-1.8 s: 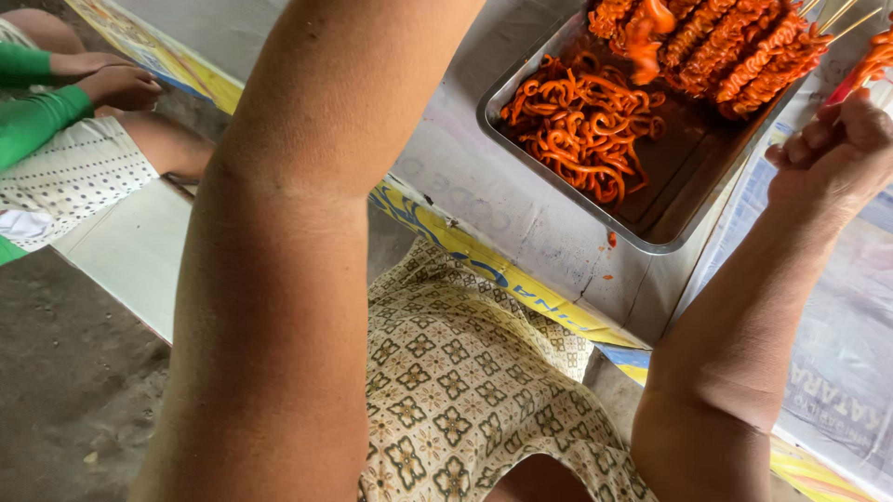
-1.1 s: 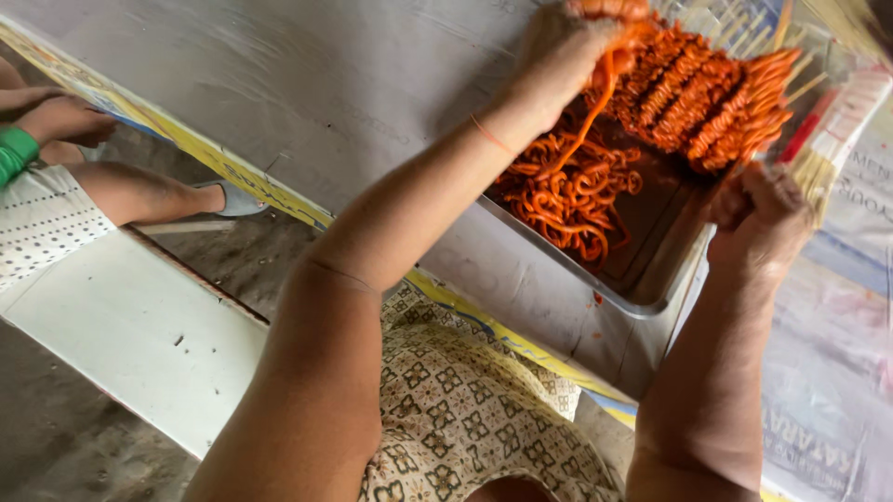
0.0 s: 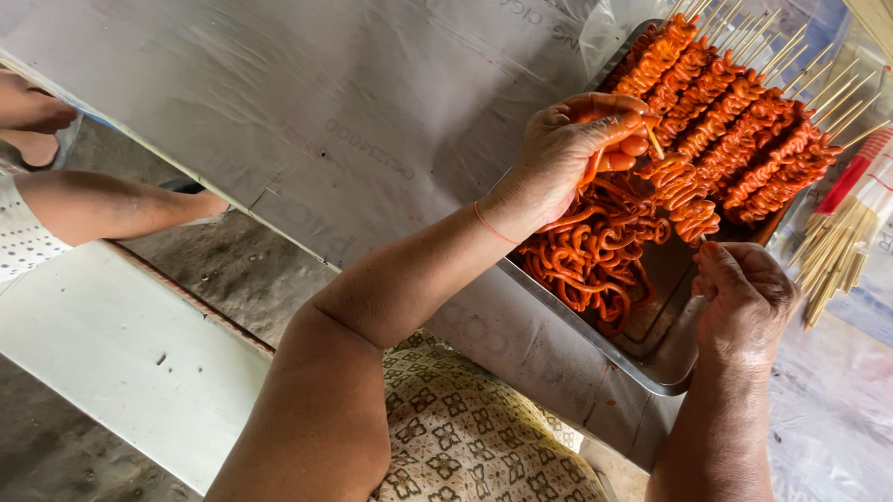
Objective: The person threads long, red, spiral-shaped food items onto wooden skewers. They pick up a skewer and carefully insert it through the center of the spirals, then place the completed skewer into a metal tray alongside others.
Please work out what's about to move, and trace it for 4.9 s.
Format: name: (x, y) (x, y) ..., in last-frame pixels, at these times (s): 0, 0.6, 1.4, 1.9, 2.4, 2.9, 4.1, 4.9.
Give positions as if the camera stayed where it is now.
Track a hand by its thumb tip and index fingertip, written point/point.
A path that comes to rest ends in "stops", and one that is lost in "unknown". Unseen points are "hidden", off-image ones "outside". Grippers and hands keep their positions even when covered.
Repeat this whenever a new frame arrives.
wooden skewer with red spirals: (682, 195) (678, 198) (698, 194) (688, 199) (680, 197) (682, 197) (688, 202) (701, 202)
long red food strand: (597, 160) (601, 164) (608, 166) (606, 157) (628, 154) (635, 166) (625, 162) (633, 169)
left hand: (627, 115)/(637, 108) (629, 118)/(642, 112) (632, 140)/(643, 134) (624, 121)/(631, 120) (633, 132)/(648, 124) (654, 164)/(659, 172) (628, 139)/(641, 128) (641, 162)/(647, 155)
right hand: (719, 246)/(713, 250) (713, 249)/(704, 252) (736, 248)/(731, 255) (733, 257)/(739, 259) (713, 246)/(716, 251) (717, 250)/(719, 253) (721, 249)/(732, 260) (739, 254)/(737, 254)

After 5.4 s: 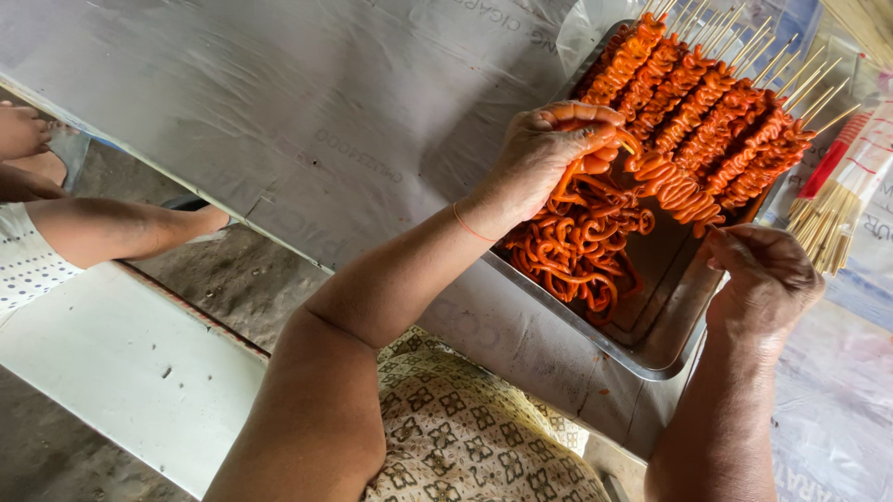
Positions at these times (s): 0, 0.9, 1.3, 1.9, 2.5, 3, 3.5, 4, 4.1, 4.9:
wooden skewer with red spirals: (674, 188) (664, 183) (656, 189) (656, 189) (666, 183) (661, 179) (653, 177) (676, 173) (671, 175) (662, 175)
long red food strand: (593, 155) (607, 157) (612, 161) (612, 164) (591, 152) (590, 147) (603, 152) (601, 156) stops
left hand: (599, 126)/(613, 116) (623, 154)/(626, 144) (633, 173)/(636, 162) (635, 176)/(642, 163) (598, 121)/(612, 117) (600, 125)/(608, 114) (614, 132)/(623, 121) (607, 135)/(615, 125) (604, 129)/(611, 119) (607, 128)/(619, 121)
right hand: (721, 241)/(727, 240) (703, 235)/(705, 232) (698, 237)/(698, 236) (699, 236)/(701, 236) (714, 238)/(718, 241) (707, 235)/(716, 237) (698, 228)/(697, 236) (729, 236)/(729, 240) (727, 238)/(728, 240) (709, 235)/(720, 239)

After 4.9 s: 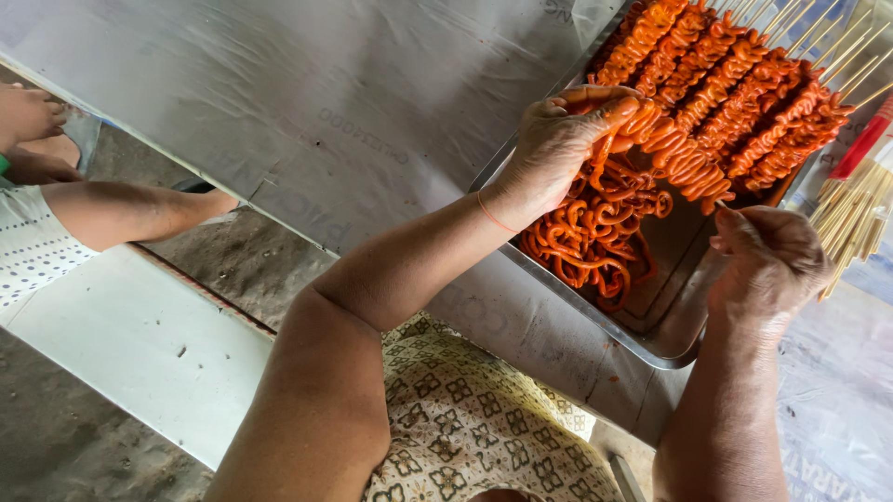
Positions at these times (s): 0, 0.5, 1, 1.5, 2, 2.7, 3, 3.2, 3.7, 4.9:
wooden skewer with red spirals: (678, 153) (679, 157) (670, 162) (656, 155) (649, 146) (643, 146) (648, 146) (654, 146) (653, 146) (654, 158)
long red food strand: (608, 137) (620, 141) (627, 136) (628, 119) (630, 111) (621, 106) (620, 105) (631, 102) (628, 102) (623, 125)
left hand: (619, 104)/(633, 96) (638, 115)/(645, 102) (641, 138)/(643, 127) (653, 155)/(656, 144) (662, 174)/(668, 162) (677, 191)/(685, 179) (664, 190)/(646, 186) (669, 171)/(678, 152) (660, 156)/(668, 132) (629, 112)/(648, 105)
right hand: (727, 217)/(739, 220) (722, 215)/(736, 221) (715, 216)/(720, 221) (700, 214)/(697, 218) (695, 214)/(687, 220) (684, 214)/(680, 219) (692, 213)/(685, 219) (695, 212)/(688, 219) stops

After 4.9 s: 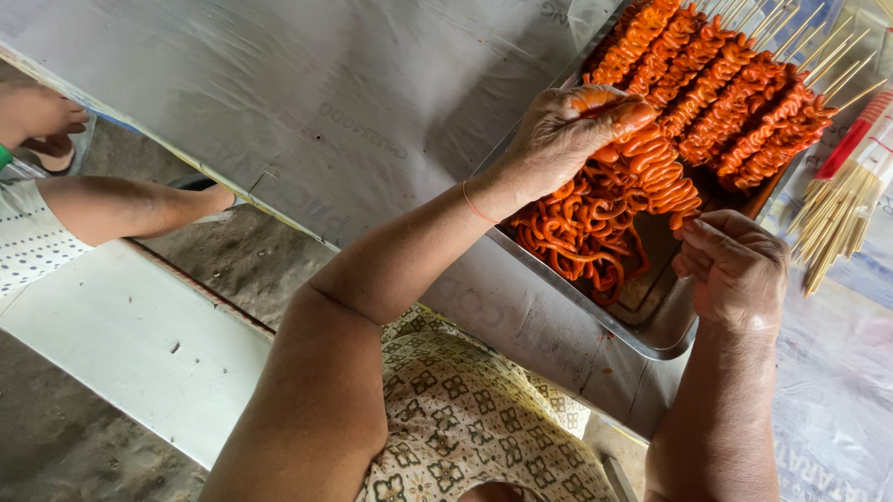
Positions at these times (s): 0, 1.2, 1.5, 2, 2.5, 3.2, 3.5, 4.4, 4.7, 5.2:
wooden skewer with red spirals: (653, 162) (679, 160) (684, 157) (668, 158) (665, 156) (688, 145) (686, 145) (687, 142) (684, 165) (677, 192)
long red food strand: (624, 128) (630, 135) (612, 130) (592, 135) (596, 138) (634, 122) (653, 111) hidden hidden hidden
left hand: (631, 115)/(648, 109) (637, 131)/(650, 123) (625, 113)/(633, 103) (607, 102)/(618, 90) (613, 105)/(622, 94) (626, 112)/(646, 95) (633, 121)/(648, 112) (628, 197)/(606, 194) (626, 148)/(642, 100) (660, 180)/(670, 161)
right hand: (694, 221)/(690, 223) (718, 223)/(713, 225) (737, 223)/(733, 224) (722, 224)/(725, 224) (717, 216)/(720, 218) (722, 209)/(728, 209) (729, 209)/(734, 209) (723, 214)/(728, 209) (755, 226)/(758, 220) (757, 230)/(769, 224)

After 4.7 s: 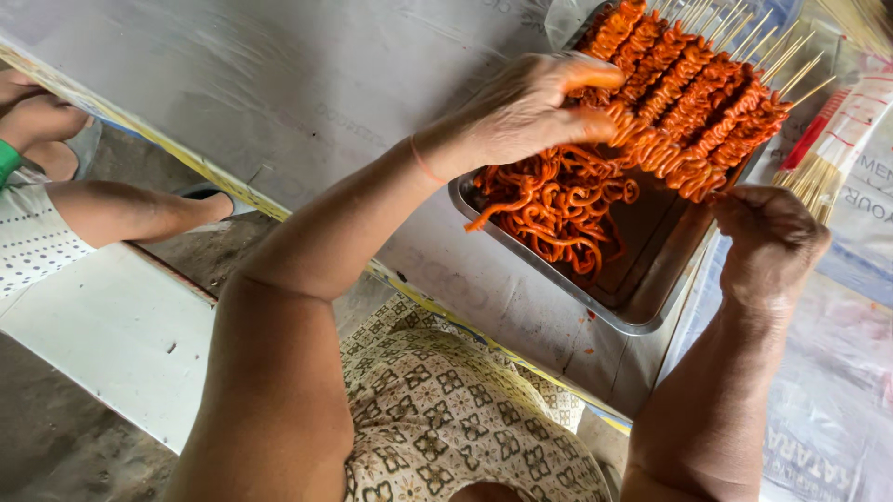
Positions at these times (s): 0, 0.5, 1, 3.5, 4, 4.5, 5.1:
wooden skewer with red spirals: (659, 151) (652, 174) (645, 186) hidden hidden hidden hidden
long red food strand: (497, 209) (497, 209) (497, 209) (497, 209) (568, 173) (571, 222) (513, 258)
bare wooden skewer: hidden hidden hidden hidden hidden (832, 246) (854, 258)
left hand: (601, 131)/(614, 84) (634, 162)/(644, 144) (621, 182)/(619, 184) (635, 122)/(657, 82) (543, 166)/(533, 162) (588, 149)/(605, 147) (547, 182)/(533, 187)
right hand: (727, 206)/(729, 200) (728, 209)/(738, 202) (726, 211)/(733, 205) (790, 233)/(801, 236) (794, 259)/(807, 250) (753, 323)/(744, 303) (710, 358)/(715, 357)

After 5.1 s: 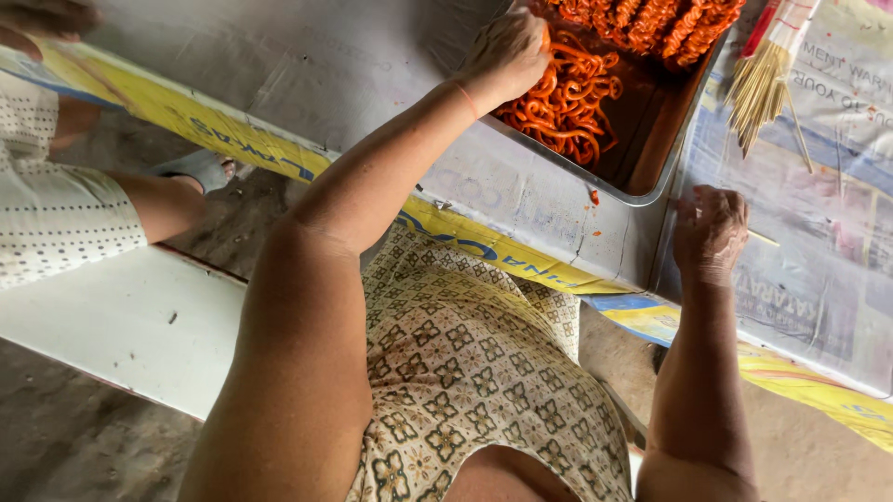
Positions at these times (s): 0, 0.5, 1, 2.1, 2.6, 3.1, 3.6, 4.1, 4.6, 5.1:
bare wooden skewer: (754, 234) (719, 223) (770, 151) (706, 20) (726, 23) (715, 16) (710, 12) (674, 26) (651, 39) (646, 45)
long red food strand: (544, 49) (567, 59) (604, 41) (658, 5) (618, 9) (637, 50) outside outside outside outside
left hand: (542, 48)/(530, 55) (552, 55)/(543, 61) (615, 19)/(593, 34) (646, 34)/(651, 20) outside outside (634, 17)/(644, 15) outside outside outside
right hand: (692, 200)/(695, 198) (712, 218)/(708, 217) (726, 174)/(734, 170) (663, 40)/(674, 34) (678, 42)/(689, 39) (670, 41)/(679, 30) (694, 23)/(679, 14) (677, 44)/(675, 45) (662, 55)/(665, 54) (658, 59)/(656, 61)

